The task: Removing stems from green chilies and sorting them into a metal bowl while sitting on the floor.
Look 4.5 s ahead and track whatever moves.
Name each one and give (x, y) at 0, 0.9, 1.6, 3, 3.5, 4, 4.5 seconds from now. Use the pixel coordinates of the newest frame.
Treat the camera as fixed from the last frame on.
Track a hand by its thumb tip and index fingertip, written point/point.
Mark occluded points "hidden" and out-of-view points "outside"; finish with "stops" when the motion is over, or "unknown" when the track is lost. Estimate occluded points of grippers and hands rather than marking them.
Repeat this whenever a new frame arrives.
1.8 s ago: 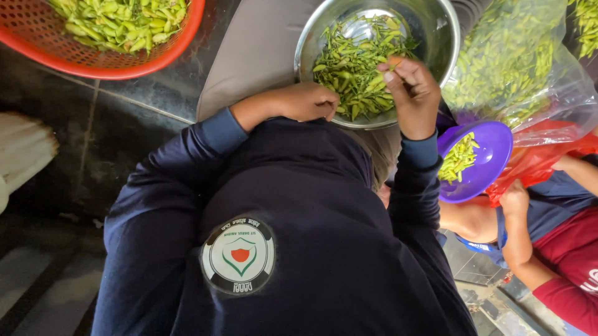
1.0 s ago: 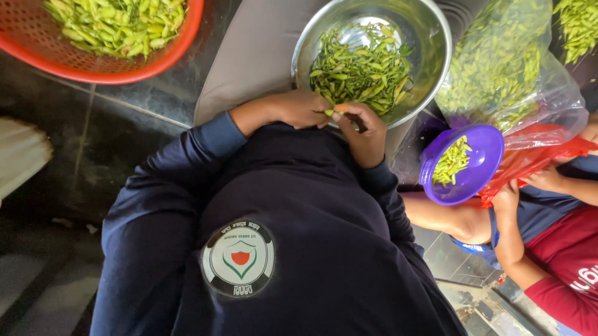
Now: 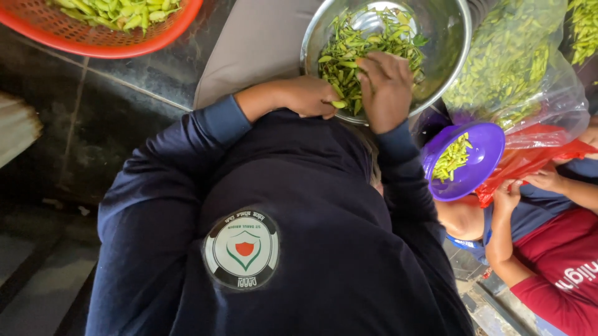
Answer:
green chili: hidden (344, 66) (330, 104) (335, 107) (335, 105) hidden hidden
green chili: hidden hidden hidden hidden (362, 74) (331, 107) (328, 105)
right hand: (360, 73)/(361, 64) (359, 72)/(353, 64) (340, 106)/(335, 103) (327, 62)/(329, 60) (370, 81)/(373, 71) (347, 105)/(340, 106) (333, 110)/(338, 108)

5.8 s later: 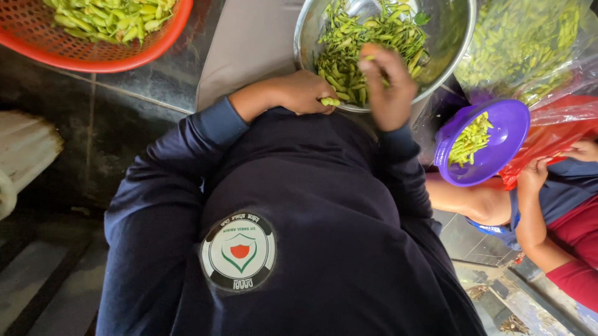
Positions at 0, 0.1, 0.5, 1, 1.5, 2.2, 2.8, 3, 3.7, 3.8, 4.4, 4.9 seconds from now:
left hand: (327, 110)/(327, 113) (326, 110)/(325, 113) (328, 104)/(317, 114) (328, 104)/(317, 114) (322, 109)/(315, 117) (323, 109)/(315, 119) (321, 108)/(307, 109) (319, 104)/(305, 107) (323, 105)/(318, 115) stops
right hand: (362, 62)/(362, 52) (383, 68)/(396, 44) (351, 102)/(353, 93) (338, 102)/(333, 91) (344, 102)/(342, 96) (357, 98)/(360, 94) (321, 104)/(329, 92) (321, 98)/(329, 89) outside outside (362, 92)/(359, 62) (372, 81)/(373, 72)

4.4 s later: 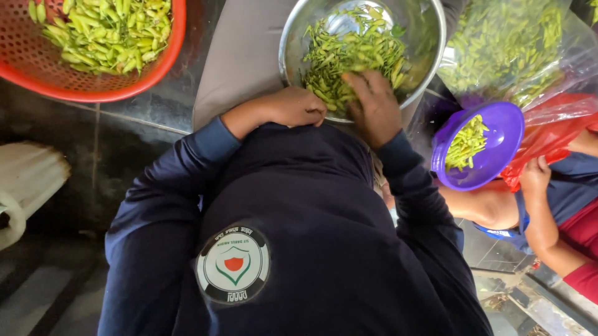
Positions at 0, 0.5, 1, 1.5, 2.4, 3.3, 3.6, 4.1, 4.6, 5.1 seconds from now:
green chili: hidden hidden hidden hidden hidden hidden hidden (370, 83) (336, 103) (327, 107)
left hand: (316, 117)/(311, 128) (317, 112)/(314, 128) (316, 114)/(315, 127) (315, 119)/(306, 129) (316, 115)/(302, 125) (315, 114)/(303, 124) (318, 117)/(304, 124) (319, 113)/(310, 124) (321, 107)/(310, 118) (322, 109)/(310, 122)
right hand: (354, 101)/(347, 73) (359, 90)/(359, 81) (323, 116)/(321, 111) (327, 113)/(330, 118) (323, 113)/(323, 95) (340, 102)/(341, 95) (339, 83)/(344, 65) (356, 91)/(366, 76) (323, 109)/(327, 96) (327, 109)/(323, 97)

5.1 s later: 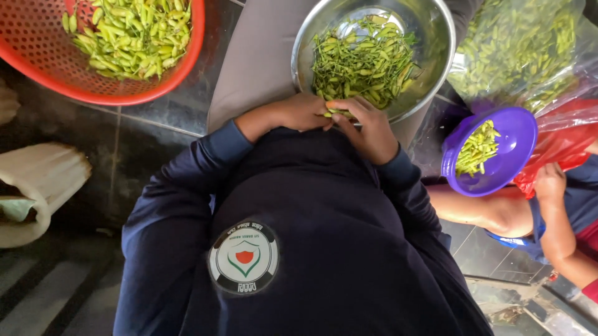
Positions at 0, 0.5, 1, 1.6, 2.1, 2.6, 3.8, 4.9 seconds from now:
left hand: (330, 116)/(318, 129) (319, 120)/(314, 128) (328, 118)/(330, 129) (325, 117)/(322, 127) (324, 122)/(314, 131) (324, 121)/(314, 131) (324, 115)/(317, 127) (322, 121)/(316, 132)

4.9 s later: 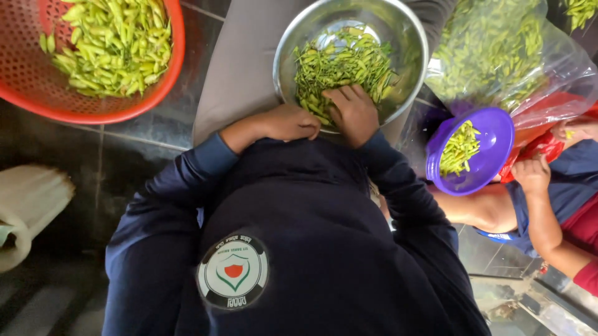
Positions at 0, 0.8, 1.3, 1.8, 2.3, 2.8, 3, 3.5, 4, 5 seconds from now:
right hand: (331, 106)/(325, 90) (316, 121)/(318, 106) unknown

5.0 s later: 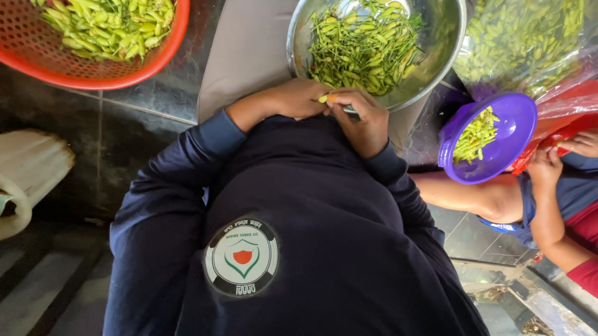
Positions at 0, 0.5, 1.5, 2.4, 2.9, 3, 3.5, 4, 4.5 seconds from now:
right hand: (327, 102)/(329, 101) (327, 107)/(333, 101) (394, 81)/(410, 76) (342, 108)/(347, 95) (332, 105)/(341, 99) (334, 105)/(342, 99) (341, 115)/(351, 115) (369, 86)/(377, 71) (371, 95)/(371, 84)

